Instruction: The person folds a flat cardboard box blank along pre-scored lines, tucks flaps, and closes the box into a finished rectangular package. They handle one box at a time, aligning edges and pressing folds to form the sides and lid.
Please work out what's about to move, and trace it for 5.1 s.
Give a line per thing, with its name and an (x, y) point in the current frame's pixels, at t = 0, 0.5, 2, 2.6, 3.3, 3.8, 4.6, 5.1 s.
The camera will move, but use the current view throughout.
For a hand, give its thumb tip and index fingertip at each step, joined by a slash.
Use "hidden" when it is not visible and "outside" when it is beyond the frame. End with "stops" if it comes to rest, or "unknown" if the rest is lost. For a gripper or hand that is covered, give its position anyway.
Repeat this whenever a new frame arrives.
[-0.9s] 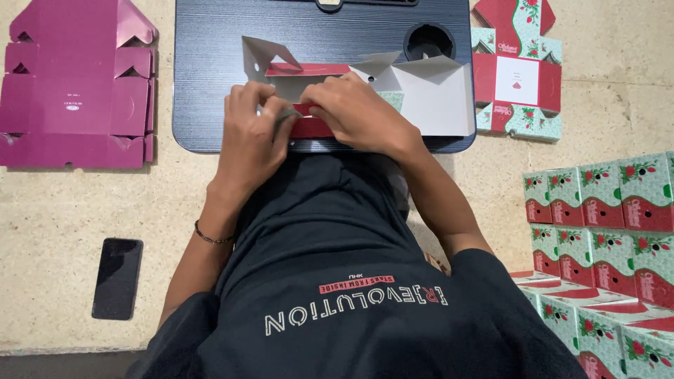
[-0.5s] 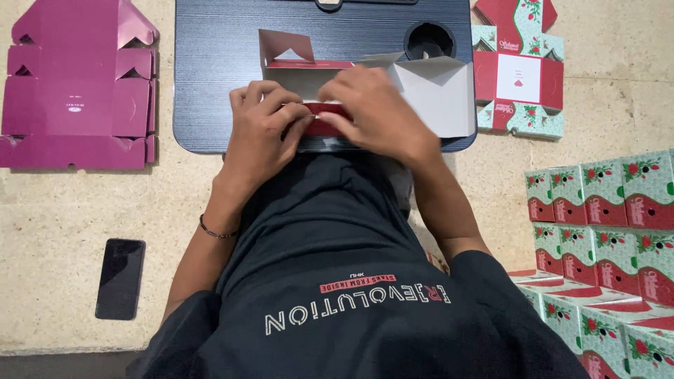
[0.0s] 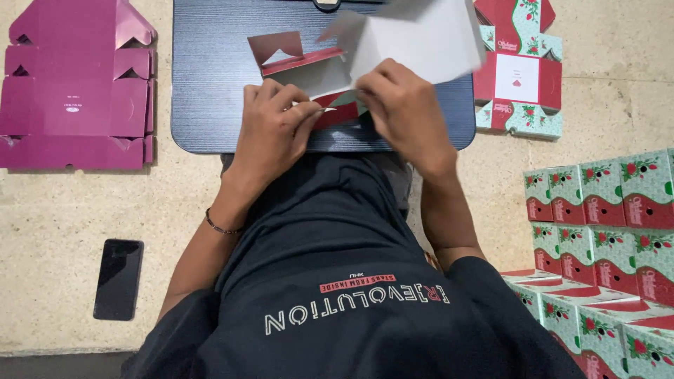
red and mint floral cardboard box: (332, 82) (320, 74) (347, 76) (346, 78) (342, 82) (338, 83) (355, 75) (354, 74)
left hand: (320, 108)/(317, 109) (323, 109)/(323, 107) (316, 88)/(316, 88) (319, 92)/(316, 94) (313, 104)/(307, 104) (308, 107)/(303, 108) (328, 105)/(322, 101) (328, 108)/(328, 109)
right hand: (360, 92)/(362, 92) (339, 95)/(328, 96) (340, 98)/(346, 105) (343, 99)/(344, 103) (338, 105)/(336, 101) (338, 105)/(325, 100) (357, 121)/(365, 116) (370, 101)/(369, 103)

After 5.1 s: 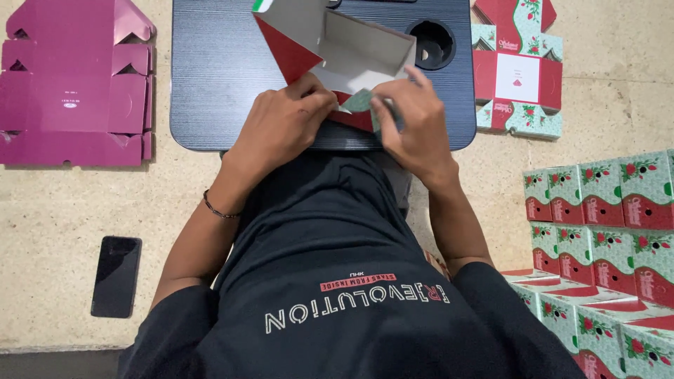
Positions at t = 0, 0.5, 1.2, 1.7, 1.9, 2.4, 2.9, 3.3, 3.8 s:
red and mint floral cardboard box: (356, 72) (354, 61) (342, 87) (343, 94) (343, 94) (343, 86) (346, 76) stops
left hand: (329, 106)/(329, 106) (319, 101)/(333, 70) (288, 63)/(282, 70) (287, 69)/(279, 81) (290, 71)/(284, 80) (287, 95)/(282, 98) (303, 95)/(304, 86) (305, 102)/(309, 95) (308, 106)/(312, 101)
right hand: (372, 99)/(371, 101) (329, 119)/(336, 76) (391, 55)/(421, 84) (381, 70)/(413, 96) (385, 76)/(418, 98) (383, 93)/(405, 106) (391, 108)/(394, 87) (388, 105)/(388, 92) (388, 107)/(387, 101)

